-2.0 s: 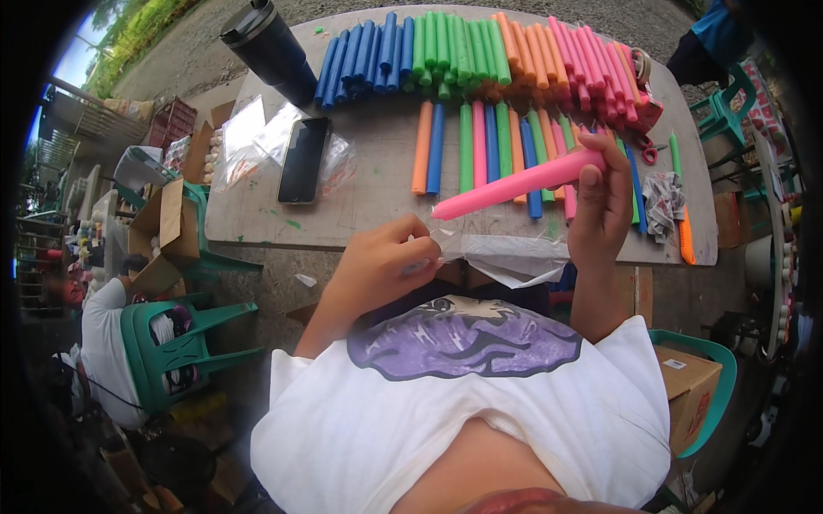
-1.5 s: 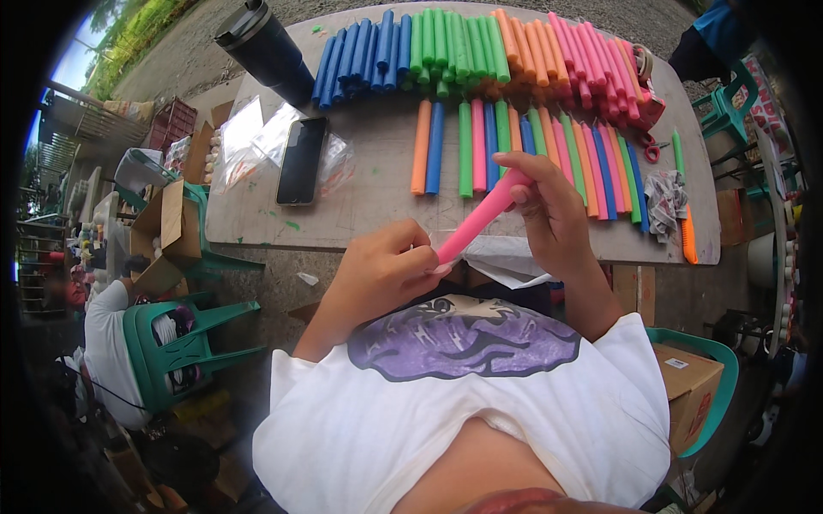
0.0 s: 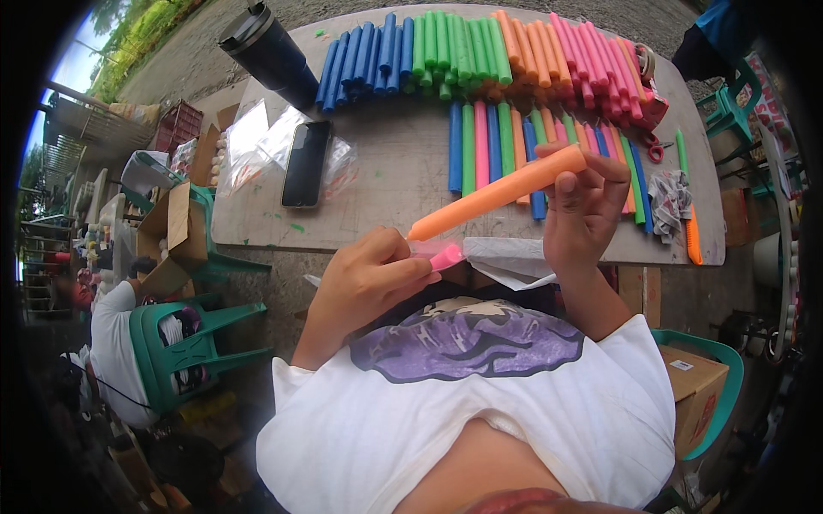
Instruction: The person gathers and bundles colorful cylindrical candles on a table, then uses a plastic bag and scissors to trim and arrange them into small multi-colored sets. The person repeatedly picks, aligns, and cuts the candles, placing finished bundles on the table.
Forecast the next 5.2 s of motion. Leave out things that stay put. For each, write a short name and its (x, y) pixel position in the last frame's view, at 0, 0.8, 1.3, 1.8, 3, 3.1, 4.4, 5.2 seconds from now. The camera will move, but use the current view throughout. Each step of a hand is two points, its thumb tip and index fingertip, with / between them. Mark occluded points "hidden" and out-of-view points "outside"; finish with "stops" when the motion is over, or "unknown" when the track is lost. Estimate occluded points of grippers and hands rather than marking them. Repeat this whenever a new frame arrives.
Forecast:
pink candle: (445, 258) (436, 234) (437, 232) (436, 242) (469, 247) (469, 245) (531, 223) (714, 109)
orange candle: (495, 194) (432, 253) (435, 251) (435, 262) (470, 280) (469, 277) (542, 208) (718, 101)
green candle: (468, 149) (469, 143) (519, 183) (416, 257) (456, 249) (454, 245) (532, 192) (719, 93)
blue candle: (455, 148) (455, 148) (455, 148) (455, 148) (437, 270) (436, 268) (521, 173) (720, 85)
clear plastic bag: (433, 256) (425, 244) (426, 242) (427, 254) (449, 263) (448, 261) (524, 199) (727, 101)
left hand: (428, 283)/(422, 274) (432, 282)/(430, 270) (434, 279)/(424, 266) (426, 288)/(416, 278) (441, 314)/(416, 282) (439, 316)/(413, 279) (435, 199)/(473, 179) (355, 171)/(353, 156)
right hand: (555, 185)/(578, 152) (468, 212)/(466, 186) (555, 185)/(569, 170) (432, 224)/(409, 208) (452, 317)/(431, 222) (447, 318)/(422, 237) (584, 183)/(585, 159) (732, 125)/(740, 119)

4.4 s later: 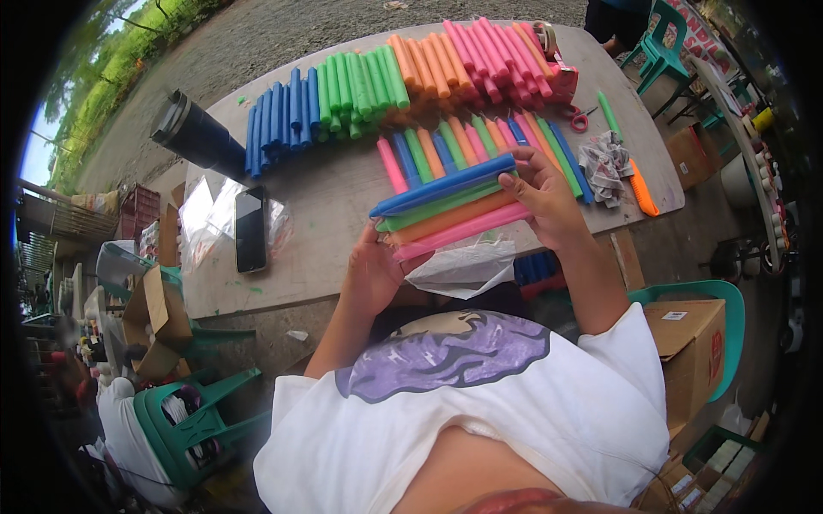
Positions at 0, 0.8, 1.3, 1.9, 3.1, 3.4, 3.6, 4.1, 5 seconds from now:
pink candle: (463, 231) (617, 57) (574, 74) stops
orange candle: (457, 216) (621, 48) hidden hidden hidden hidden hidden hidden hidden
green candle: (444, 204) (624, 39) hidden hidden hidden hidden hidden hidden hidden
blue candle: (442, 186) (627, 32) hidden hidden hidden hidden hidden hidden hidden
clear plastic bag: (450, 211) (627, 43) (569, 78) stops
clear plastic bag: hidden hidden (276, 222) (274, 214) (383, 258) (357, 253) (267, 248) (387, 293) (401, 302)
left hand: (357, 237)/(393, 206) (291, 227)/(288, 213) (280, 248)/(278, 239) (285, 225)/(271, 215) (372, 261)/(349, 226) (320, 254)/(299, 246) (264, 265)/(253, 259) (388, 283)/(386, 244) (403, 321)/(375, 318)
right hand: (498, 178)/(497, 154) (646, 66)/(653, 57) (587, 99)/(574, 84) (603, 100)/(596, 85) (398, 256)/(392, 237) (399, 279)/(379, 247) (415, 244)/(408, 231) (392, 279)/(392, 267) (417, 293)/(417, 289)

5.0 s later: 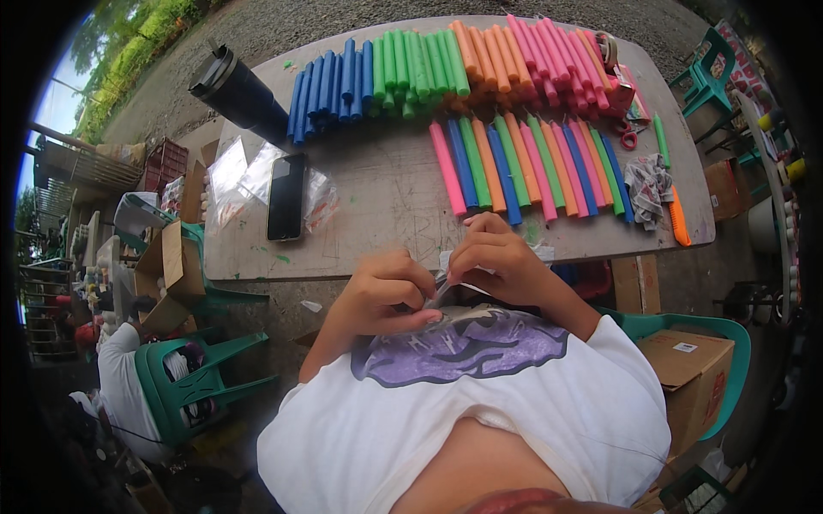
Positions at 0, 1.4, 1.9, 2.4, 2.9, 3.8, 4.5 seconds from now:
pink candle: (447, 168) (447, 168) (444, 179) (452, 255) (406, 256) (415, 266) (425, 253)
orange candle: (489, 164) (489, 164) (489, 164) (489, 164) (492, 173) (496, 191) (468, 255)
clear plastic bag: (438, 293) (405, 299) (373, 297) (410, 284) (394, 267) (404, 276) (422, 267)
left hand: (437, 313)/(410, 306) (415, 276)/(417, 266) (384, 275)/(385, 266) (420, 292)/(415, 280) (410, 288)/(398, 275) (418, 285)/(396, 274) (421, 290)/(422, 283)
right hand: (455, 286)/(457, 282) (468, 229)/(461, 194) (465, 217)/(466, 207) (474, 247)/(464, 220) (490, 243)/(499, 211) (500, 237)/(515, 223) (518, 240)/(505, 222)

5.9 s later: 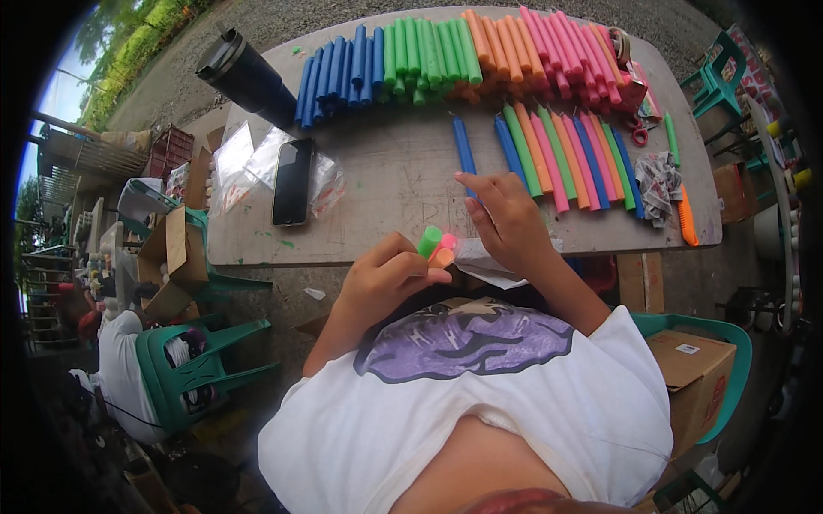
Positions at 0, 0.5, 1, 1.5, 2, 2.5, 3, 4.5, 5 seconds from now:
pink candle: (447, 243) (444, 244) (450, 246) (495, 225) (523, 237) (610, 120) (639, 72) (653, 86) (653, 86)
orange candle: (441, 258) (441, 258) (449, 268) (476, 225) (503, 233) hidden hidden hidden hidden
green candle: (430, 240) (424, 246) (426, 246) (456, 222) (482, 227) hidden hidden hidden hidden
blue candle: (464, 152) (526, 234) (426, 271) (436, 220) (492, 205) (644, 65) hidden hidden hidden
clear plastic bag: (437, 252) (433, 253) (440, 261) (466, 230) (505, 222) (648, 78) (637, 77) (650, 91) (650, 91)
clear plastic bag: hidden hidden hidden hidden hidden (325, 170) (320, 172) (444, 262) (433, 279)
left hand: (444, 283)/(420, 273) (444, 285)/(413, 273) (445, 308)/(403, 288) (443, 276)/(440, 225) (432, 231)/(439, 199) (334, 196)/(328, 186) (331, 186)/(323, 181) (349, 259)/(356, 238) (431, 271)/(430, 254)
right hand: (464, 215)/(460, 187) (599, 189)/(584, 185) (428, 297)/(415, 218) (465, 231)/(473, 187) (534, 191)/(525, 161) (660, 81)/(659, 65) (653, 103)/(644, 83) (494, 229)/(489, 214) (457, 269)/(454, 260)

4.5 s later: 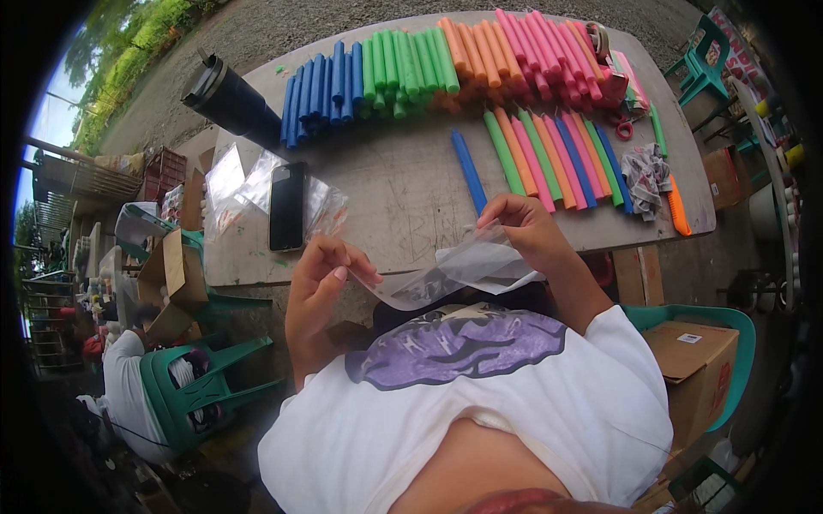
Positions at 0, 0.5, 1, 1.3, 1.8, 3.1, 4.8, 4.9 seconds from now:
pink candle: (532, 162) (532, 162) (532, 162) (532, 162) (533, 163) (487, 260) (426, 266) (427, 266)
orange candle: (516, 150) (516, 150) (516, 150) (516, 150) (516, 150) (516, 150) (425, 284) (426, 284)
green candle: (504, 153) (504, 153) (504, 153) (504, 153) (504, 153) (504, 153) (474, 159) (475, 159)
clear plastic bag: (431, 272) (423, 290) (436, 313) (432, 294) (409, 288) (427, 284) (421, 276) (421, 276)
left hand: (338, 275)/(344, 255) (420, 282)/(418, 266) (425, 333)/(408, 321) (426, 323)/(409, 314) (424, 309)/(405, 297) (436, 309)/(435, 295) (432, 320)/(413, 306) (432, 320)/(412, 305)
right hand: (480, 237)/(474, 222) (446, 278)/(441, 271) (448, 288)/(446, 282) (455, 294)/(454, 289) (529, 211)/(539, 189) (537, 242)/(523, 218) (478, 220)/(482, 192) (483, 218)/(488, 192)

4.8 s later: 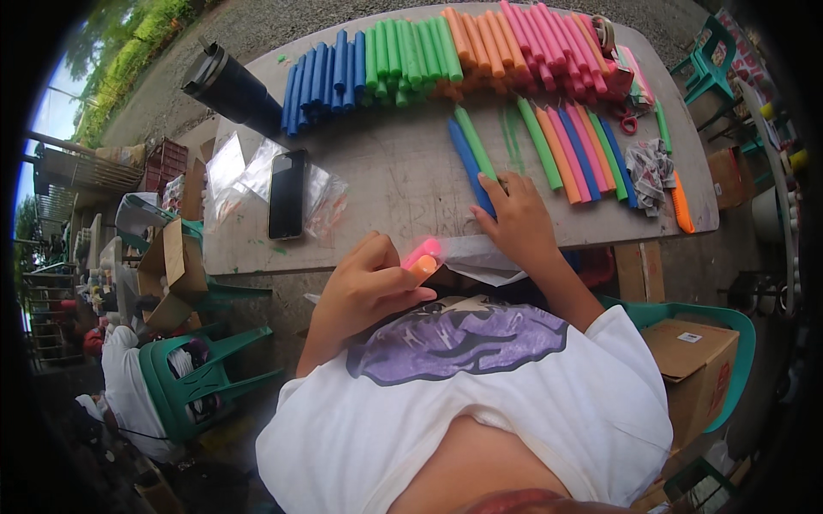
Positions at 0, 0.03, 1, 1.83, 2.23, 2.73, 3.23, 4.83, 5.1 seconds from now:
pink candle: (424, 249) (425, 249) (424, 242) (427, 232) (429, 228) (443, 224) hidden (489, 268) (595, 140)
orange candle: (423, 267) (424, 267) (421, 259) (423, 248) (424, 242) (439, 242) hidden (476, 261) (585, 124)
green candle: (476, 144) (477, 144) (497, 135) (515, 145) (494, 204) (433, 208) (421, 240) (472, 255) (585, 107)
blue candle: (471, 167) (472, 167) (473, 158) (491, 188) (554, 264) (537, 228) (435, 245) (483, 242) (596, 90)
clear plastic bag: (419, 260) (419, 259) (417, 251) (419, 243) (420, 240) (437, 238) (437, 256) (477, 253) (591, 115)
right hand: (479, 205)/(483, 177) (484, 204)/(489, 178) (516, 169)/(519, 157) (550, 151)/(548, 140) (566, 163)/(539, 157) (597, 126)/(567, 131) (417, 280)/(418, 203) (501, 258)/(484, 213) (652, 111)/(655, 93)

